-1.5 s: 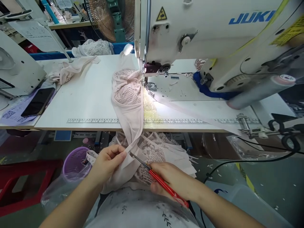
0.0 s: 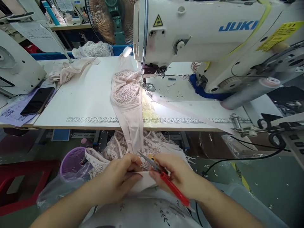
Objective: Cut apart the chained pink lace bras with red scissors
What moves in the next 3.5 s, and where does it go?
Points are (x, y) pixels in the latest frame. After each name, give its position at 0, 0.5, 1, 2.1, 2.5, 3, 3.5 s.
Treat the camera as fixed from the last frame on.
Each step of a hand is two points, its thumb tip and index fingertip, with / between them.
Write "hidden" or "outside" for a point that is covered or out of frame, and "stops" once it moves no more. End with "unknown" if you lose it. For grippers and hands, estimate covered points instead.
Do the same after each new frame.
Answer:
red-handled scissors: (163, 175) (183, 149) (141, 163) (153, 170) (163, 162) (157, 139) (152, 149)
pink lace bra: (143, 182) (139, 171) (137, 178) (125, 178) (129, 179) (136, 175) (132, 173)
left hand: (136, 174)/(139, 168) (120, 163)/(122, 165) (129, 166)/(131, 165) (102, 160)/(108, 157) (123, 153)/(123, 132) (136, 151)/(138, 142) (136, 147)/(129, 157)
right hand: (153, 175)/(165, 175) (180, 150)/(194, 156) (142, 171)/(145, 166) (147, 172)/(152, 174) (151, 166)/(151, 164) (139, 147)/(145, 144) (144, 160)/(147, 153)

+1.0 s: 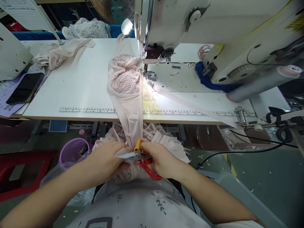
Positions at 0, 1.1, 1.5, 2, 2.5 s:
red-handled scissors: (140, 156) (152, 163) (162, 155) (158, 133) (152, 142)
pink lace bra: (135, 171) (122, 172) (127, 173) (134, 170) (130, 168)
left hand: (126, 159)/(129, 158) (97, 154)/(105, 150) (121, 147)/(120, 124) (134, 145)/(136, 136) (134, 141)/(127, 151)
right hand: (140, 164)/(144, 159) (145, 166)/(151, 167) (150, 159)/(150, 157) (138, 141)/(145, 137) (143, 155)/(146, 146)

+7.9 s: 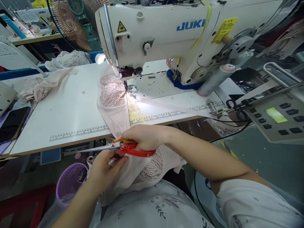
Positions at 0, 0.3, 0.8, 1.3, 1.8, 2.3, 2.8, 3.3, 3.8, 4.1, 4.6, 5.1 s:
red-handled scissors: (120, 147) (118, 139) (119, 142) (145, 151) (138, 168) (139, 164) (155, 168) (171, 141) (140, 170) (148, 172) (160, 157) (151, 144)
pink lace bra: (135, 171) (137, 168) (138, 167) (125, 173) (118, 180) (119, 181) (136, 181) (136, 175) (131, 187) (123, 184) (132, 190) (136, 187)
left hand: (123, 157)/(123, 155) (122, 153)/(118, 157) (124, 152)/(121, 152) (116, 152)/(116, 158) (117, 156)/(114, 162) (116, 159)/(115, 165) (124, 177)/(132, 174) (116, 176)/(118, 179) (107, 176)/(119, 176) (92, 175)/(103, 164) (126, 166)/(119, 140) (132, 159)/(129, 139)
right hand: (133, 149)/(135, 144) (129, 146)/(134, 142) (131, 145)/(134, 141) (139, 166)/(146, 156) (138, 180)/(150, 175) (133, 174)/(146, 172) (151, 171)/(159, 168) (164, 147)/(168, 149) (139, 175)/(149, 169) (145, 177)/(155, 172) (147, 167)/(143, 160) (136, 155)/(138, 151)

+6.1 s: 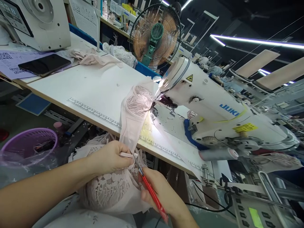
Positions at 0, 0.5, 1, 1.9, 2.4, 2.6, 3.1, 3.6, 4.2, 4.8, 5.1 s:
red-handled scissors: (144, 178) (144, 179) (144, 178) (144, 177) (144, 180) (146, 178) (146, 179) (125, 198) (148, 179) (146, 178) (145, 178)
pink lace bra: (114, 189) (114, 189) (113, 189) (112, 193) (110, 193) (110, 193) (109, 192) (99, 186) (111, 194) (109, 193) (109, 193)
left hand: (133, 162)/(125, 165) (132, 163)/(125, 166) (131, 164)/(122, 168) (122, 171)/(121, 174) (122, 171)/(122, 175) (120, 170)/(122, 173) (121, 170)/(126, 170) (117, 162)/(118, 166) (121, 172)/(121, 174) (118, 168)/(119, 171) (121, 170)/(122, 175)
right hand: (143, 193)/(143, 188) (143, 194)/(144, 191) (135, 182)/(147, 188) (137, 187)/(155, 185) (136, 190)/(158, 188) (137, 193)/(155, 187) (137, 193)/(154, 187) (132, 200)/(135, 199) (142, 183)/(157, 185) (140, 184)/(156, 187) (137, 186)/(156, 186)

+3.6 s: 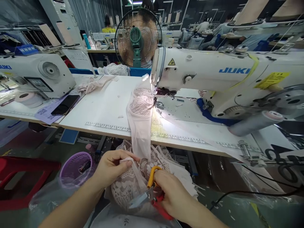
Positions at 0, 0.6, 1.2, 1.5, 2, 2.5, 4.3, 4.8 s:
red-handled scissors: (152, 194) (168, 171) (166, 171) (164, 171) (163, 172) (165, 175) (180, 206) (216, 207)
pink lace bra: (131, 189) (141, 193) (140, 193) (140, 193) (140, 192) (139, 193) (139, 191) (119, 170)
left hand: (132, 162)/(134, 164) (135, 168)/(139, 171) (134, 166)/(138, 169) (136, 167)/(140, 172) (138, 169)/(141, 174) (138, 170)/(141, 175) (90, 158)/(99, 157) unknown
right hand: (160, 195)/(161, 193) (163, 177)/(179, 175) (162, 178)/(178, 177) (159, 180)/(176, 176) (158, 184)/(172, 178) (157, 188)/(179, 183) (172, 210)/(179, 213) (183, 211)/(196, 206)

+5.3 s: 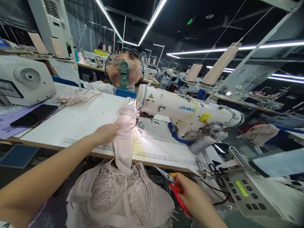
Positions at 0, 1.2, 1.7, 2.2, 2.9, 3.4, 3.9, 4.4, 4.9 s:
red-handled scissors: (174, 184) (155, 177) (132, 181) (140, 187) (132, 172) (129, 166) (128, 168) (144, 207) (131, 205)
pink lace bra: (125, 127) (111, 171) (109, 177) (100, 203) (129, 196) (134, 196) (134, 197) (122, 195) (119, 198)
right hand: (175, 187)/(178, 191) (141, 176)/(144, 176) (128, 194)/(130, 190) (134, 193)/(138, 191) (130, 185)/(140, 177) (129, 180)/(139, 173) (131, 179)/(138, 174) (139, 226)/(149, 212) (126, 225)/(137, 215)

